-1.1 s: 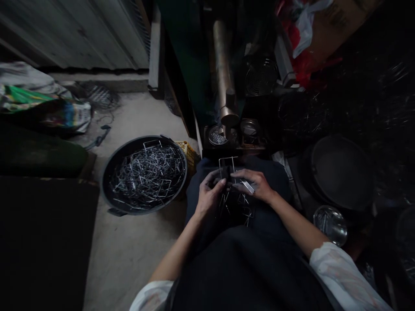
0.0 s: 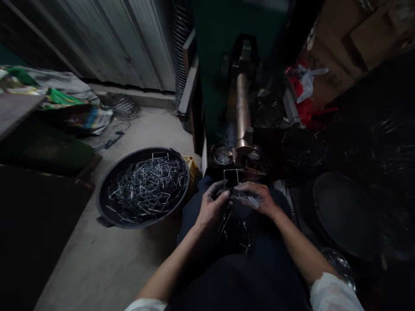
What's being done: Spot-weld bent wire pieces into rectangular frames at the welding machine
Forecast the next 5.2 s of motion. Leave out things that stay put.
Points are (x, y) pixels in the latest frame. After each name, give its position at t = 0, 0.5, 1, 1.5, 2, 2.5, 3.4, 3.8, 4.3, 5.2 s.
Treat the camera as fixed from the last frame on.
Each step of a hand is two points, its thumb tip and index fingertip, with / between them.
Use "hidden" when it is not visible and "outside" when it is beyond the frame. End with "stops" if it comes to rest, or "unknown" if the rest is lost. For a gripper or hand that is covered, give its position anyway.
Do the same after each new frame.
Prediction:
bent wire frame: (231, 180) (231, 175) (229, 174) (228, 151) (188, 161) hidden hidden hidden hidden hidden
bunch of short straight wires: (252, 201) (253, 194) (251, 184) (254, 167) (271, 180) (269, 188) (251, 210) (251, 207) (251, 199) (252, 195)
bent wire frame: hidden hidden hidden hidden hidden hidden (229, 190) (231, 186) (231, 179) (231, 174)
left hand: (230, 192)/(227, 182) (229, 186)/(226, 176) (229, 178)/(225, 170) (229, 158)/(225, 154) (192, 167)/(187, 166) (231, 224)/(228, 226) (225, 192)/(223, 194) (231, 189)/(226, 189) (231, 180)/(227, 181) (230, 175)/(227, 176)
right hand: (239, 200)/(235, 191) (239, 194)/(236, 185) (237, 184)/(238, 174) (241, 164)/(242, 165) (259, 184)/(259, 181) (259, 192)/(263, 188) (240, 210)/(236, 200) (238, 206)/(234, 197) (238, 199)/(236, 190) (238, 194)/(235, 185)

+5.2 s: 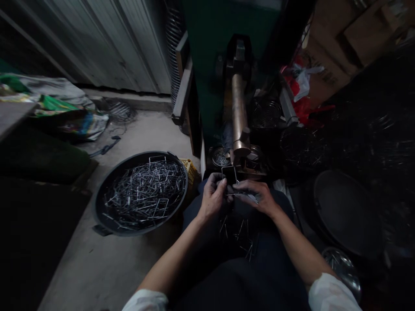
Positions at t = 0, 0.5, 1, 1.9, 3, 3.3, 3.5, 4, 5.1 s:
bunch of short straight wires: (252, 198) (257, 181) (255, 169) (263, 185) (273, 193) (258, 216) (256, 216) (253, 210) (252, 196)
bent wire frame: (229, 177) (228, 167) (225, 155) hidden hidden hidden hidden hidden hidden
bent wire frame: hidden hidden hidden hidden (228, 197) (227, 198) (233, 196) (234, 191) (229, 179)
right hand: (237, 197)/(234, 189) (239, 179)/(241, 179) (240, 166)/(240, 166) (258, 191)/(260, 188) (262, 192)/(264, 194) (246, 215)/(244, 205) (240, 215)/(236, 205) (240, 212)/(237, 201) (238, 198)/(235, 189)

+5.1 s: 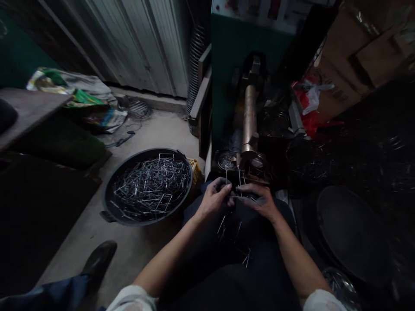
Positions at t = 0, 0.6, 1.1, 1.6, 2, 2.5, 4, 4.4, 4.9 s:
bunch of short straight wires: (254, 200) (257, 183) (258, 174) (275, 218) (267, 219) (261, 209) hidden hidden hidden
bent wire frame: (233, 181) (232, 168) (232, 158) hidden hidden hidden hidden hidden hidden
bent wire frame: hidden hidden hidden hidden hidden (214, 202) (233, 183) (233, 184) (233, 162)
left hand: (234, 184)/(231, 187) (234, 169)/(230, 170) (235, 157)/(230, 160) unknown
right hand: (240, 200)/(238, 191) (241, 181)/(246, 181) (244, 168)/(244, 170) (265, 221)/(267, 222) (260, 220)/(260, 220) (255, 212)/(260, 213) (238, 201)/(235, 184) (238, 198)/(236, 183) (244, 174)/(245, 175)

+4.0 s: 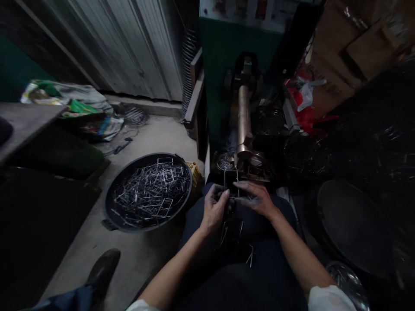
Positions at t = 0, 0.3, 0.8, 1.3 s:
bent wire frame: (231, 183) (232, 184) (230, 163) (229, 157)
left hand: (230, 190)/(226, 194) (231, 188)/(227, 191) (231, 166)/(226, 170) (230, 163)/(225, 167)
right hand: (237, 201)/(234, 184) (238, 198)/(234, 183) (242, 173)/(243, 174) (245, 172)/(245, 169)

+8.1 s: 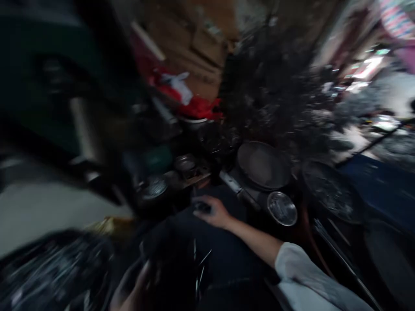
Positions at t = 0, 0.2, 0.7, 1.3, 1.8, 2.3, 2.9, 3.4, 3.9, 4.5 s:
bent wire frame: hidden (156, 236) (147, 226) (143, 220) (138, 220) (140, 219) (131, 212) (130, 212) (129, 211) (113, 189)
short straight wire: (200, 206) (177, 225) (157, 221) (152, 217) (147, 215) (147, 214) (141, 208) (140, 207) (140, 205) (121, 183)
left hand: (161, 255)/(156, 255) (153, 248)/(152, 244) (150, 237)/(150, 233) (146, 232)/(148, 228) (142, 231)/(143, 226) (142, 230)/(144, 225) (133, 222)/(137, 218) (129, 223)/(135, 218) (127, 216)/(132, 214) (115, 193)/(120, 193)
right hand: (193, 216)/(192, 203) (179, 238)/(170, 226) (164, 238)/(153, 229) (163, 232)/(150, 228) (157, 232)/(145, 226) (157, 230)/(145, 225) (150, 224)/(138, 219) (150, 223)/(137, 218) (145, 218)/(143, 206) (137, 190)/(145, 191)

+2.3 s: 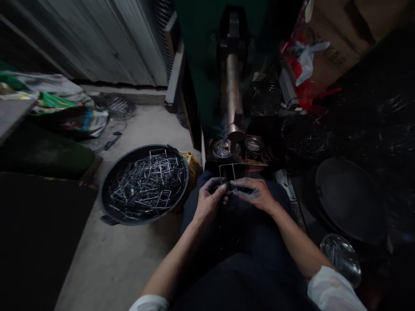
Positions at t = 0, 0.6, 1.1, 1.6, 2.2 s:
bent wire frame: (227, 175) (226, 167) (226, 167) (225, 166) (222, 142)
short straight wire: (234, 176) (234, 169) (233, 168) (232, 165) (228, 141)
left hand: (227, 185)/(224, 180) (226, 176)/(224, 173) (225, 176)/(224, 172) (225, 170)/(223, 168) (224, 147)/(222, 147)
right hand: (236, 193)/(230, 183) (235, 185)/(230, 176) (234, 185)/(229, 175) (233, 178)/(233, 167) (237, 153)/(237, 156)

